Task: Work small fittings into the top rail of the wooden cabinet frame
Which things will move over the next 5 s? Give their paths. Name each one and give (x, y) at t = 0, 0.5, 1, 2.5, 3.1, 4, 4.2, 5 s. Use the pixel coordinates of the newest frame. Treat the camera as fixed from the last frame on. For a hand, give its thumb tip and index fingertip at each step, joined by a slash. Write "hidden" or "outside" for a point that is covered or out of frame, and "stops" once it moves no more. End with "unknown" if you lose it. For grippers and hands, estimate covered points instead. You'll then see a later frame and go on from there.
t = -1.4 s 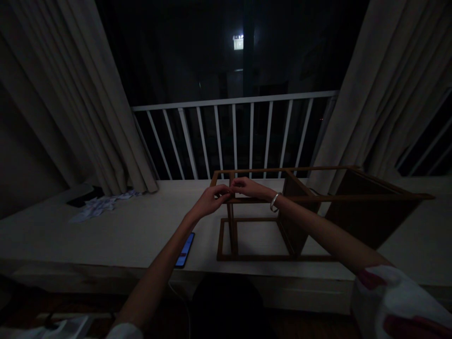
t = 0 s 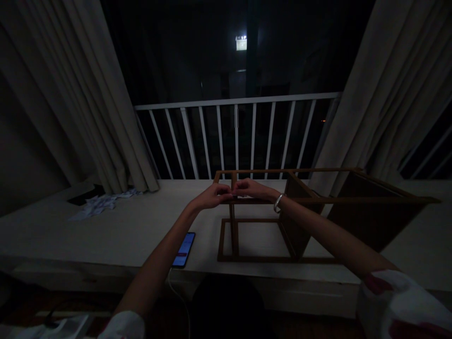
small metal hex key: (240, 197) (239, 198) (239, 199) (231, 201) (226, 202) (228, 198) stops
left hand: (233, 196)/(233, 199) (234, 197)/(235, 199) (233, 197)/(232, 199) (230, 198)/(233, 199) (233, 198)/(227, 199) (228, 199)/(229, 202) (227, 198)/(227, 200) (223, 196)/(229, 199)

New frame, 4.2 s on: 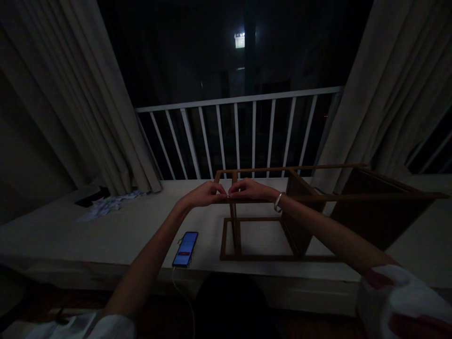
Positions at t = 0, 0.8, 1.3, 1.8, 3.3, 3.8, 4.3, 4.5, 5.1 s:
small metal hex key: (225, 196) (225, 196) (226, 196) (229, 195) (231, 188) (234, 186) (237, 180) (237, 183) (237, 185)
left hand: (226, 197)/(227, 199) (222, 195)/(229, 198) (221, 197)/(226, 199) (225, 198)/(228, 200) (233, 193)/(233, 197) (234, 193)/(235, 195) (234, 194)/(232, 195) stops
right hand: (234, 198)/(230, 198) (234, 198)/(231, 198) (234, 196)/(231, 197) (234, 193)/(232, 196) (234, 190)/(227, 184) (234, 190)/(229, 187) (234, 186)/(239, 188) (234, 187)/(241, 190) (234, 189)/(237, 192)

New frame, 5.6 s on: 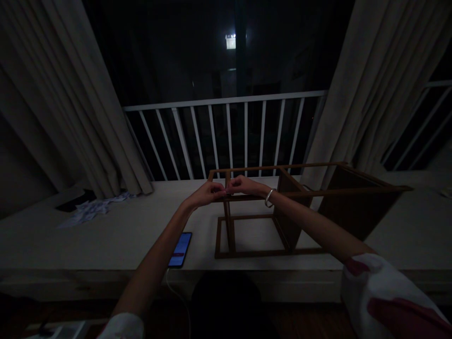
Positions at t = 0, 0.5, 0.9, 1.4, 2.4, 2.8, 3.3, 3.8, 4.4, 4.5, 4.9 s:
small metal hex key: (232, 186) (236, 194) (234, 196) (233, 196) (229, 198) (229, 198) (226, 199) (223, 200) (219, 202) stops

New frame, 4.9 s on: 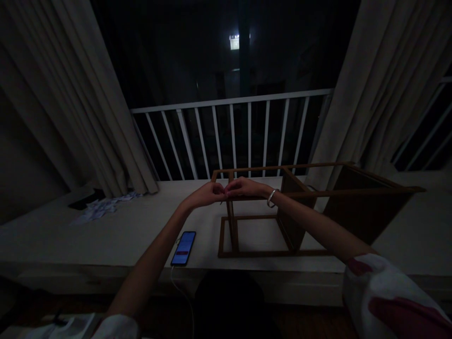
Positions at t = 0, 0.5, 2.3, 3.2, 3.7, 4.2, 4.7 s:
small metal hex key: (222, 201) (223, 196) (232, 178) stops
left hand: (228, 197)/(227, 196) (222, 197)/(219, 200) (227, 190)/(226, 192) (228, 191)/(229, 188) (228, 190)/(230, 189) (229, 191)/(229, 186) (230, 192)/(231, 194)
right hand: (231, 196)/(226, 196) (230, 195)/(227, 196) (231, 184)/(229, 183) (230, 188)/(226, 186) (231, 183)/(231, 185) (231, 182)/(232, 186) (230, 184)/(239, 189)

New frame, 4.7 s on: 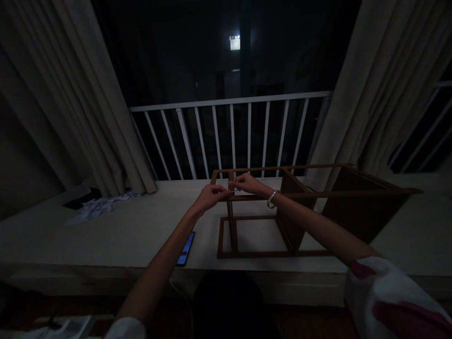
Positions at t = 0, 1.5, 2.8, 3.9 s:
small metal hex key: (234, 182) (238, 194) (238, 195) (233, 197)
right hand: (231, 184)/(240, 190) (233, 194)/(236, 197) (232, 194)/(233, 197) (232, 195)/(241, 199)

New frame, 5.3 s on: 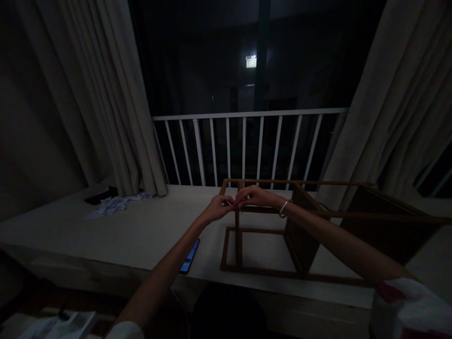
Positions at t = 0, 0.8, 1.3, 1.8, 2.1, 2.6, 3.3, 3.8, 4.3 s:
left hand: (238, 206)/(237, 207) (231, 201)/(235, 201) (247, 211)/(240, 211) (242, 211)/(240, 213) (240, 211)/(238, 213) (239, 211)/(236, 211) (233, 214)/(242, 210) (231, 210)/(239, 210) (232, 207)/(242, 207)

